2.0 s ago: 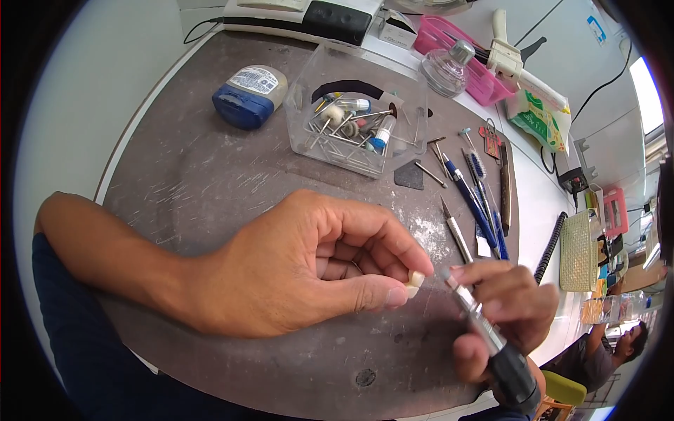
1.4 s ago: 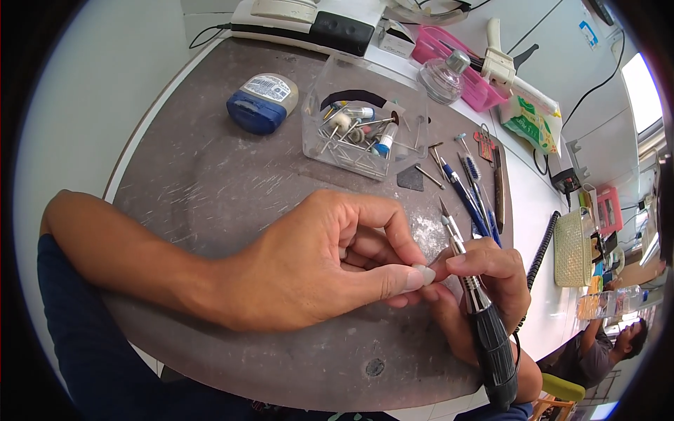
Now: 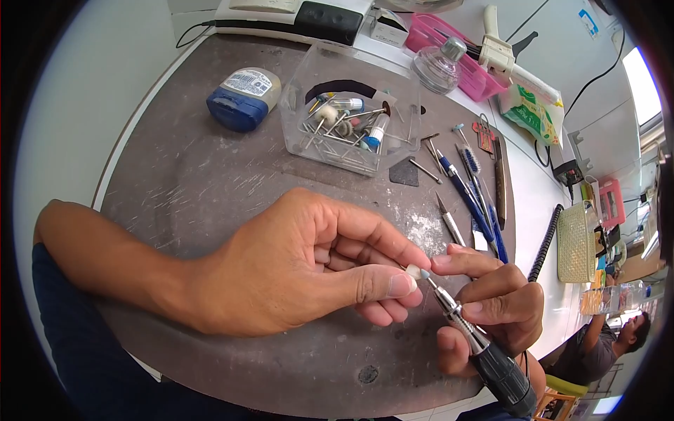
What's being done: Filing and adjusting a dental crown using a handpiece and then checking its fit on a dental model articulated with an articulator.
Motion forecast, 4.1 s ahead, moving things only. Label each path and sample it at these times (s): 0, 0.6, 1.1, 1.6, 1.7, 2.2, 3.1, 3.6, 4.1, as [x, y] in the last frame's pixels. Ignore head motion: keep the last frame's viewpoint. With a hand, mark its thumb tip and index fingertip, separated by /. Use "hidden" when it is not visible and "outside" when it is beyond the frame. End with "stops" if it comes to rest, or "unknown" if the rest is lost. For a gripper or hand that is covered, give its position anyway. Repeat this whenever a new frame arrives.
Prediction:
small ivory dental crown: [413, 273] [411, 272] [411, 274] [412, 272] [413, 273] [412, 274] [413, 274] [411, 272] [407, 290]
black and silver dental handpiece: [485, 352] [480, 353] [482, 352] [484, 352] [484, 352] [484, 352] [485, 353] [481, 352] [485, 311]
left hand: [406, 282]/[418, 261] [407, 279]/[416, 259] [406, 281]/[416, 261] [408, 283]/[420, 259] [409, 285]/[421, 261] [407, 286]/[418, 261] [403, 287]/[418, 263] [403, 288]/[419, 264] [398, 307]/[416, 285]

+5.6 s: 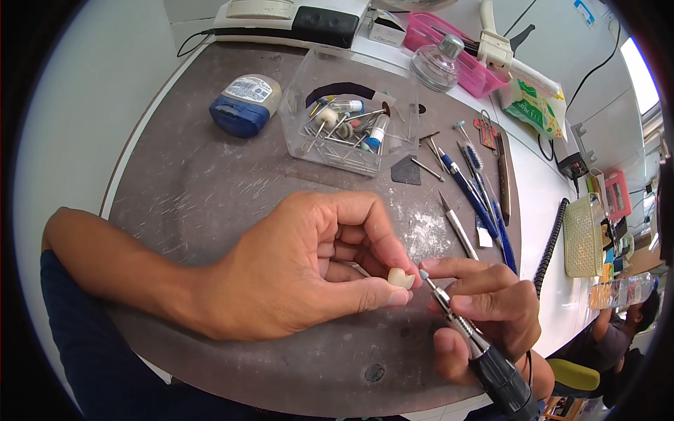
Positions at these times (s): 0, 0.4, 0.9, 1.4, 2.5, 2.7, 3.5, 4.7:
small ivory dental crown: [400, 279] [399, 277] [400, 278] [412, 279] stops
black and silver dental handpiece: [485, 356] [477, 356] [498, 309] [490, 319] [481, 355] [484, 353] [481, 359] [478, 360]
left hand: [395, 296]/[392, 264] [396, 296]/[389, 266] [398, 298]/[396, 266] [407, 292]/[421, 266] [408, 276]/[424, 259] [408, 277]/[424, 260] [404, 276]/[423, 264] [403, 281]/[420, 267]
right hand: [432, 336]/[460, 297] [423, 338]/[449, 301] [428, 296]/[455, 249] [418, 294]/[440, 252] [420, 324]/[453, 303] [421, 324]/[454, 299] [422, 332]/[454, 307] [419, 332]/[448, 309]

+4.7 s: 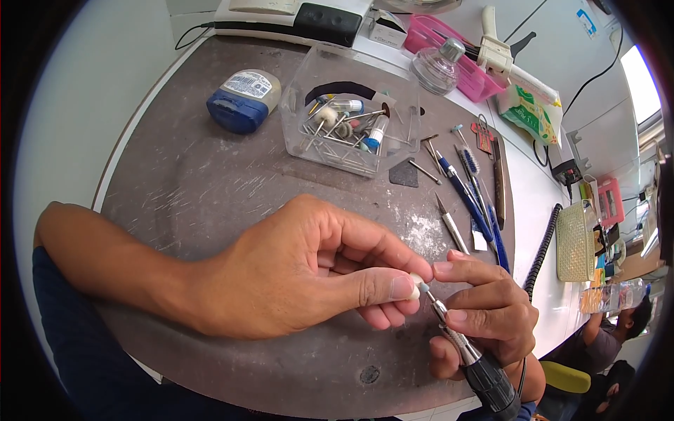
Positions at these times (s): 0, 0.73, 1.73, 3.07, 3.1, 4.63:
small ivory dental crown: [415, 284] [413, 281] [345, 292] [346, 259] [347, 258] [376, 203]
black and silver dental handpiece: [477, 365] [476, 366] [482, 350] [508, 187] [510, 188] [514, 198]
left hand: [405, 286]/[420, 272] [404, 287]/[421, 269] [371, 281]/[367, 279] [363, 264]/[370, 260] [364, 264]/[373, 260] [384, 204]/[396, 191]
right hand: [418, 337]/[448, 315] [418, 335]/[449, 312] [429, 304]/[456, 286] [511, 202]/[520, 214] [516, 200]/[523, 211] [505, 238]/[502, 218]

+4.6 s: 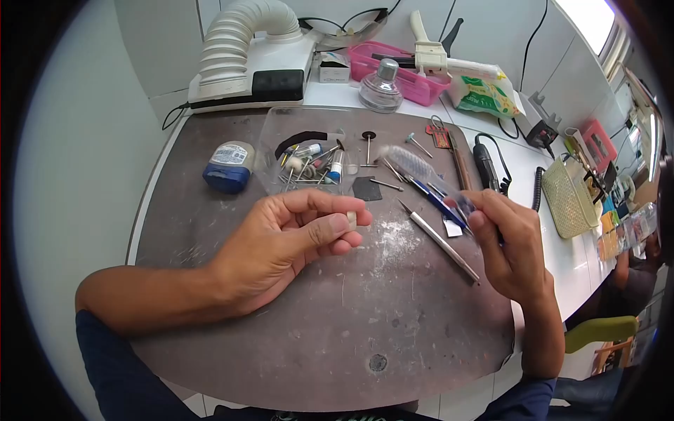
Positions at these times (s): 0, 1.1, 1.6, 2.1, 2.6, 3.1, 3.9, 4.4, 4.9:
small ivory dental crown: [351, 220] [353, 241] [358, 256] [399, 275] [438, 291] [471, 304] stops
blue toothbrush: [448, 193] [460, 176] [445, 202] stops
left hand: [344, 218]/[355, 206] [353, 244]/[364, 227] [351, 261]/[354, 249] [351, 270]/[355, 269] [324, 291]/[305, 305] [266, 404]/[269, 392] [200, 414]/[189, 370] [165, 405]/[162, 359] [120, 329]/[114, 316]
right hand: [471, 216]/[462, 199] [479, 197]/[478, 191] [418, 267]/[419, 244] [442, 269]/[447, 260] [469, 301]/[474, 296] [573, 283]/[573, 285] [587, 282]/[579, 271] [584, 282]/[578, 274] [583, 282]/[582, 275]

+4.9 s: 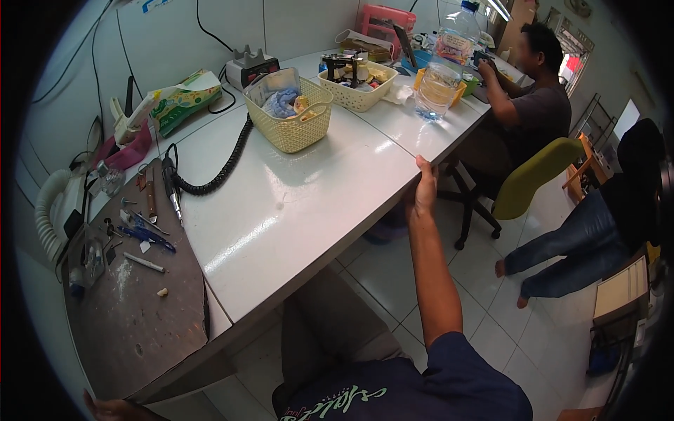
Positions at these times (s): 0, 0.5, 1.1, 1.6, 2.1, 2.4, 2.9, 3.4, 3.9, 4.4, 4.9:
pale yellow woven basket with handles: [289, 114] [289, 114] [289, 114] [286, 108] [280, 106] [260, 109] stops
clear plastic water bottle: [448, 63] [448, 63] [448, 63] [448, 63] [448, 63] [448, 63] [445, 65] [374, 47] stops
orange plastic basket: [439, 86] [439, 86] [439, 86] [439, 86] [439, 86] [439, 86] [439, 86] [439, 86] [436, 88] [417, 98] [425, 100]
dental model on brass articulator: hidden hidden hidden hidden hidden hidden hidden [440, 78] [440, 78] [421, 89] [430, 92]
left hand: [89, 398]/[86, 394] [104, 408]/[96, 399] [109, 410]/[99, 401] [111, 416]/[103, 403] [111, 407]/[105, 403] [113, 402]/[107, 403] [111, 395]/[102, 398] [106, 413]/[105, 396] [106, 413]/[106, 397] [108, 407]/[102, 401] [109, 406]/[105, 399]
right hand: [422, 159]/[424, 152] [378, 98]/[388, 85] [340, 87]/[355, 77] [302, 133]/[319, 108] [300, 128]/[310, 107] [359, 103]/[381, 72] [419, 104]/[442, 90] [381, 93]/[398, 78] [446, 100]/[448, 87] [421, 109]/[429, 96] [441, 120]/[452, 105]

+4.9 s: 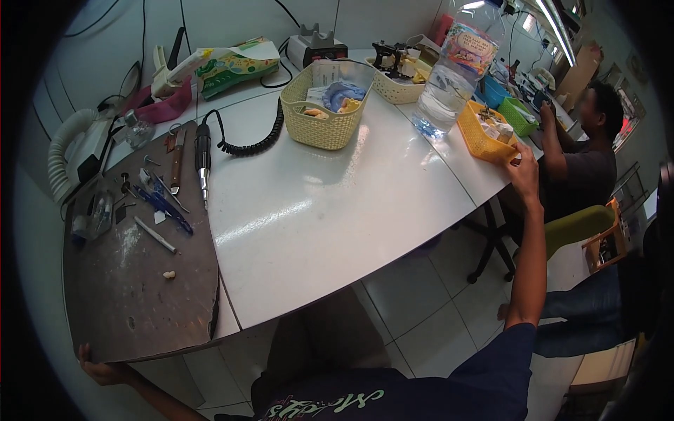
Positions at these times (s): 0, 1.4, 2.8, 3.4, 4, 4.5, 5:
orange plastic basket: [488, 134] [301, 190] stops
dental model on brass articulator: [494, 126] [298, 181] [295, 158] [276, 129] [190, 181] [191, 188] [160, 198]
crumpled white paper slip: hidden [303, 178] [303, 178] [303, 178] [303, 178] [303, 178] [276, 169]
left hand: [86, 358]/[83, 348] [134, 337]/[124, 295] [293, 183]/[272, 127] [264, 154]/[248, 117] [134, 159]/[201, 144] [138, 168]/[202, 157] [103, 174]/[163, 157]
right hand: [496, 158]/[511, 145] [364, 226]/[378, 209] [311, 192]/[290, 128] [298, 178]/[268, 94] [285, 131]/[293, 100] [295, 183]/[304, 166] [271, 150]/[274, 142]

